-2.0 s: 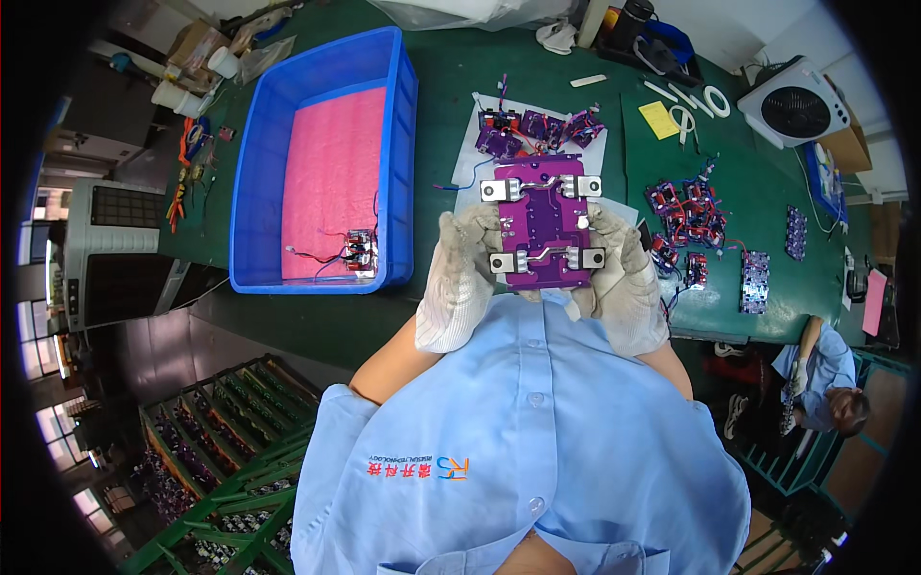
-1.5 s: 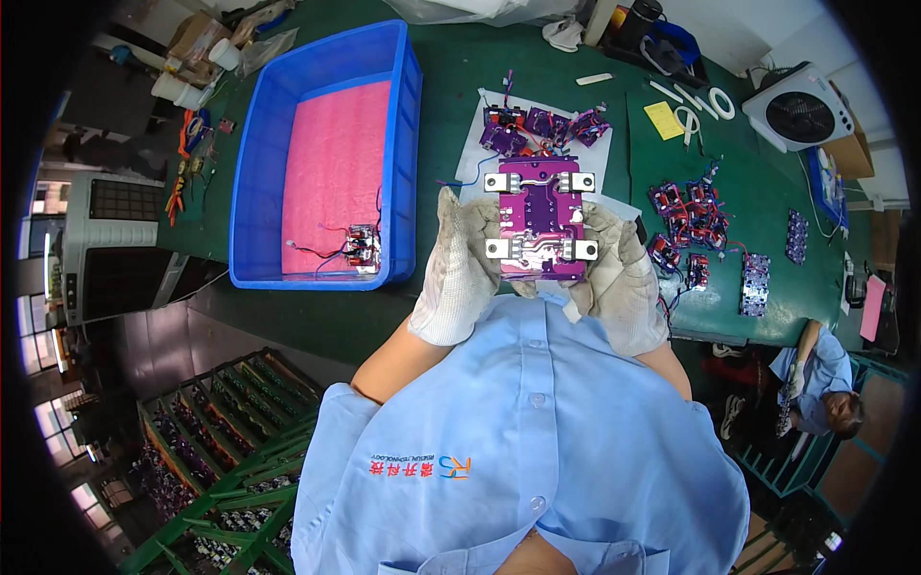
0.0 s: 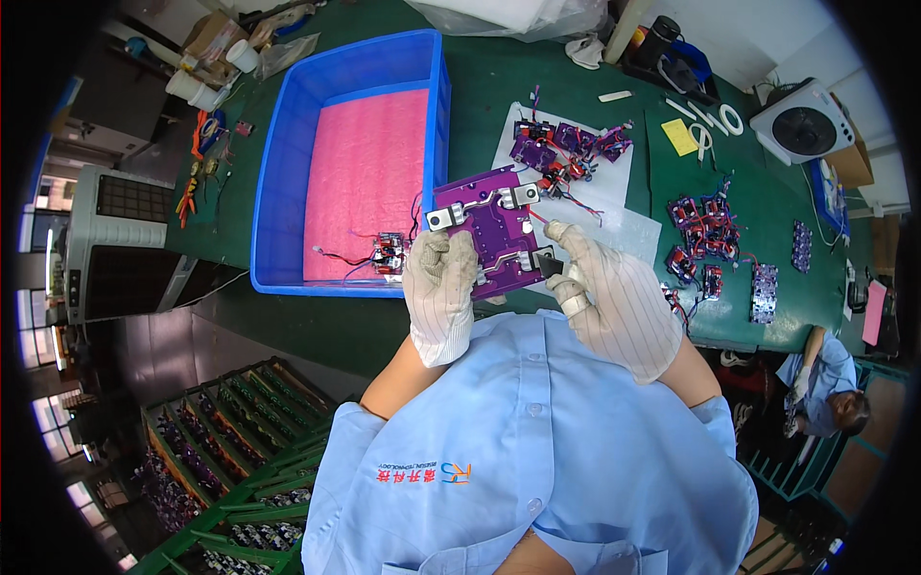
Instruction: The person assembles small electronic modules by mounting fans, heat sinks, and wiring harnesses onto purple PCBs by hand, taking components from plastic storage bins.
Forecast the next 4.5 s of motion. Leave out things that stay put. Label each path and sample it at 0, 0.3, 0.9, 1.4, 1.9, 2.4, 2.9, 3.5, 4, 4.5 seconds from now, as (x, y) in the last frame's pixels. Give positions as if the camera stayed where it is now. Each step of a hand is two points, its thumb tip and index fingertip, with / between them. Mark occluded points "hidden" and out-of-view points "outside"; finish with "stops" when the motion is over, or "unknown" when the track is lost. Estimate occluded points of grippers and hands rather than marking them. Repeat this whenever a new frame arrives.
purple circuit board with wires: (486, 233) (489, 243) (498, 253) (520, 250) (470, 241) (335, 153) (346, 255) (356, 258) stops
small white tool with black tip: (555, 272) (552, 281) (579, 273) (600, 266) (558, 251) (520, 226) (571, 244) (589, 232) hidden hidden
left hand: (459, 241)/(460, 241) (464, 253)/(457, 256) (476, 272)/(474, 259) (496, 274)/(500, 247) (416, 213)/(471, 186) (351, 147)/(345, 167) (355, 261)/(341, 259) (363, 272)/(351, 265) (361, 250)/(349, 262) (327, 222)/(321, 214)
right hand: (560, 284)/(560, 231) (559, 295)/(555, 261) (577, 278)/(576, 244) (561, 280)/(557, 267) (533, 252)/(527, 238) (509, 222)/(498, 229) (556, 227)/(542, 243) (575, 215)/(564, 229) (597, 226)/(601, 231) (565, 212)/(572, 210)

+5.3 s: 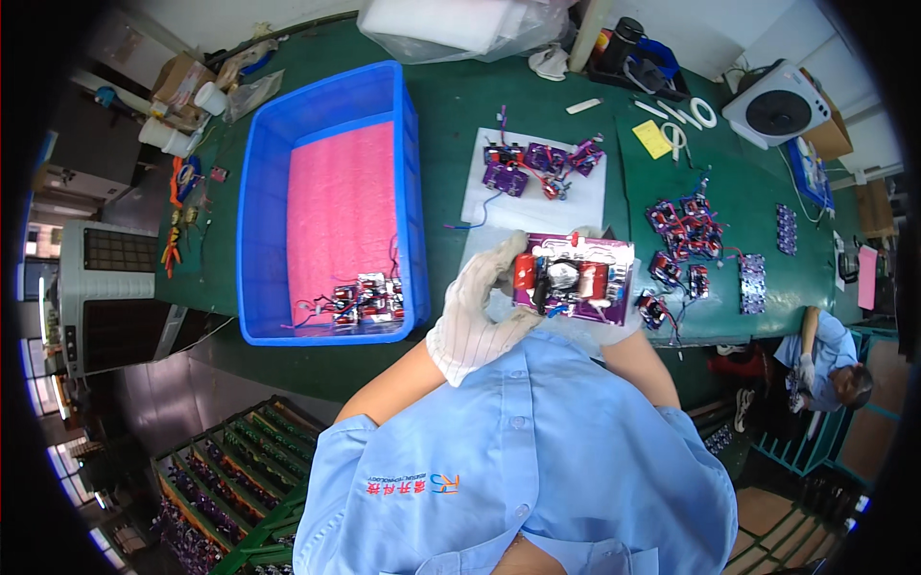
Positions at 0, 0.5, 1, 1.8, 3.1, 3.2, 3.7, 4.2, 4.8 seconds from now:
purple circuit board with wires: (573, 277) (596, 315) (621, 308) (607, 287) (515, 302) (540, 269) (549, 289) (553, 347) (564, 278)
small white tool with black tip: hidden (648, 296) (661, 278) (654, 282) (635, 286) hidden hidden hidden hidden
left hand: (531, 310)/(511, 241) (545, 333)/(537, 276) (580, 336)/(553, 273) (554, 278)/(563, 264) (526, 276)/(526, 246) (536, 269)/(535, 228) (507, 283)/(541, 241) (542, 279)/(562, 291) (544, 263)/(555, 250)
right hand: (581, 265)/(565, 231) (612, 293)/(615, 277) (638, 281)/(630, 271) (639, 281)/(627, 301) (601, 298)/(592, 288) (611, 271)/(604, 262) (619, 286)/(621, 271) (605, 329)/(594, 314) (581, 272)/(572, 253)

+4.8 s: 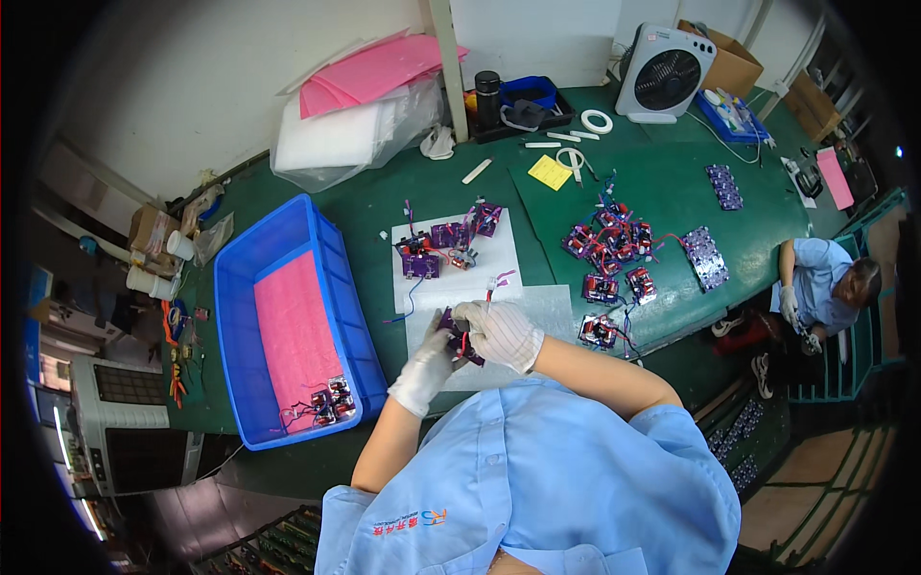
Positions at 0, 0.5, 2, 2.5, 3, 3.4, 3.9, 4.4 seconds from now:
purple circuit board with wires: (460, 336) (461, 339) (447, 345) (470, 355) (472, 373) (443, 343) (452, 338) (477, 344)
left hand: (446, 329)/(459, 314) (453, 320)/(446, 311) (386, 307)/(448, 292) (426, 315)/(473, 323) (465, 336)/(492, 355) (404, 323)/(419, 301) (368, 357)/(411, 336) (446, 359)/(434, 333)
right hand: (473, 327)/(459, 313) (462, 316)/(446, 293) (498, 289)/(488, 295) (490, 266)/(488, 290) (443, 318)/(444, 308) (435, 370)/(437, 304) (478, 308)/(460, 296) (496, 299)/(466, 305)

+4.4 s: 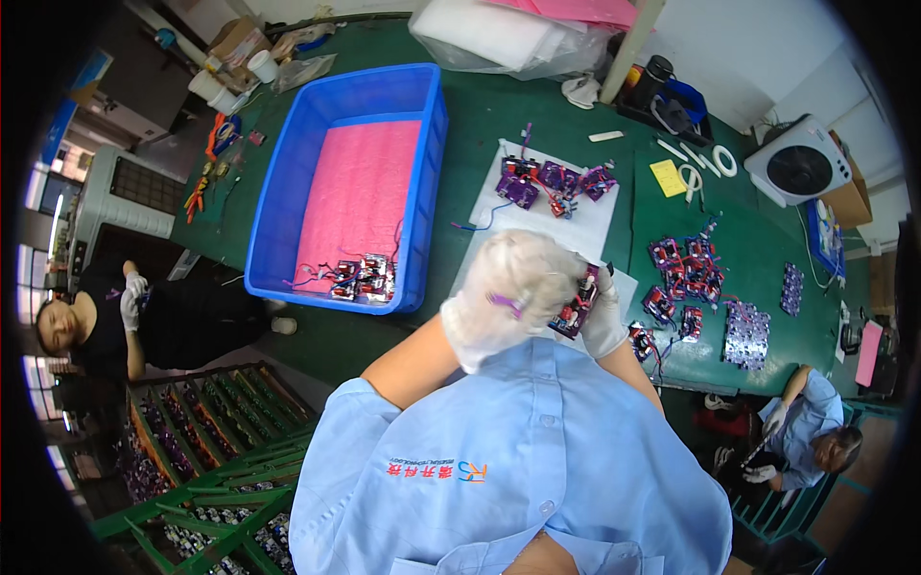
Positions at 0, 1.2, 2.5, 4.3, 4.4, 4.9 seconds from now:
purple circuit board with wires: (576, 300) (584, 301) (574, 263) (527, 264) (516, 260) (397, 223)
small white tool with black tip: hidden hidden hidden (591, 286) (581, 278) (469, 257)
left hand: (563, 303)/(563, 271) (579, 296)/(552, 265) (558, 279)/(556, 235) (406, 223)/(489, 217) (401, 234)/(440, 214) (384, 220)/(392, 219)
right hand: (603, 266)/(564, 255) (593, 303)/(629, 253) (579, 298)/(595, 255) (545, 289)/(549, 247) (539, 278)/(540, 241) (456, 260)/(454, 249)

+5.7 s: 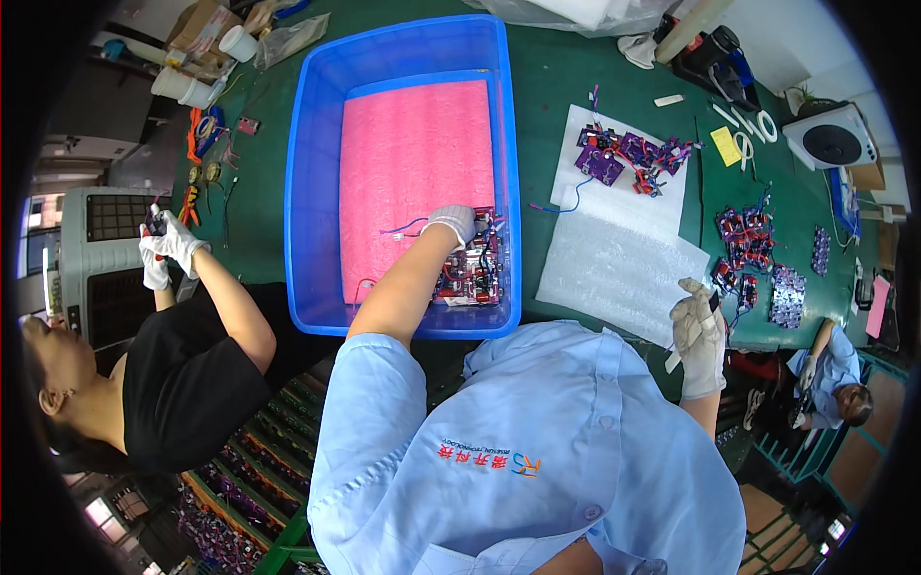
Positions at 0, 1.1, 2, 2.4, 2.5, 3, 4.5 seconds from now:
purple circuit board with wires: (478, 230) hidden hidden (537, 282) stops
purple circuit board with wires: (648, 181) (648, 181) (669, 234) (724, 326) (718, 327) (726, 329) (765, 353)
small white tool with black tip: (712, 305) hidden hidden hidden hidden hidden (779, 323)
left hand: (480, 227)/(465, 224) (531, 168)/(524, 155) (679, 222)/(664, 220) (730, 333)/(744, 324) (720, 339)/(743, 326) (723, 337)/(742, 316) (739, 375)/(765, 354)
right hand: (708, 292)/(685, 284) (707, 316)/(709, 314) (732, 333)/(722, 328) (713, 287)/(692, 306) (702, 292)/(683, 301) (721, 288)/(705, 299) (800, 361)/(740, 287)

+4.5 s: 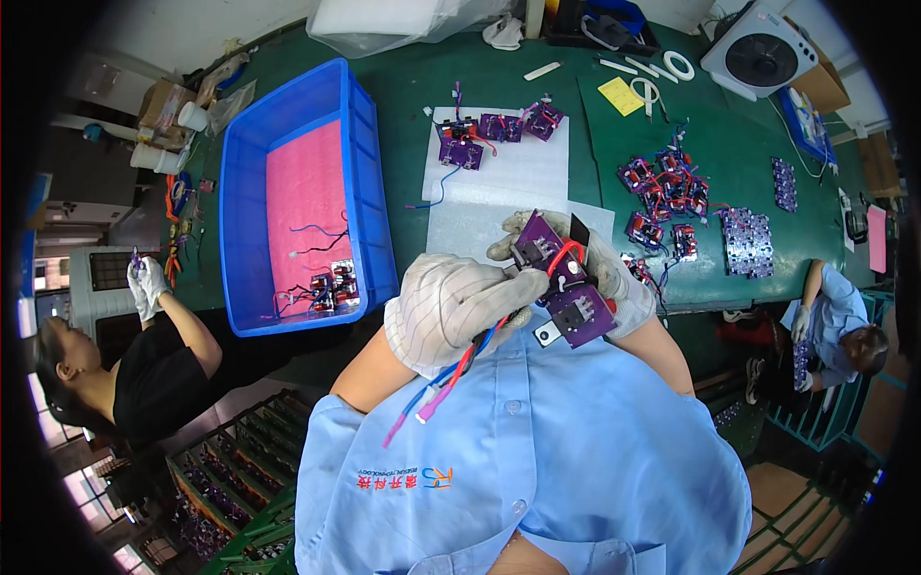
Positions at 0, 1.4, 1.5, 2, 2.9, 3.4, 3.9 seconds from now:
purple circuit board with wires: (563, 280) (449, 253) (445, 264) (480, 222) (468, 265) (477, 281) (474, 318)
small white tool with black tip: (578, 236) hidden hidden (616, 184) hidden hidden hidden
left hand: (514, 313)/(540, 277) (436, 211)/(439, 244) (452, 221)/(443, 244) (430, 210)/(450, 202) (453, 196)/(487, 240) (390, 212)/(443, 230) (372, 325)/(419, 287)
right hand: (613, 275)/(522, 212) (457, 236)/(448, 210) (456, 241)/(451, 226) (588, 192)/(570, 179) (506, 215)/(520, 166) (529, 237)/(491, 201) (589, 267)/(484, 230)

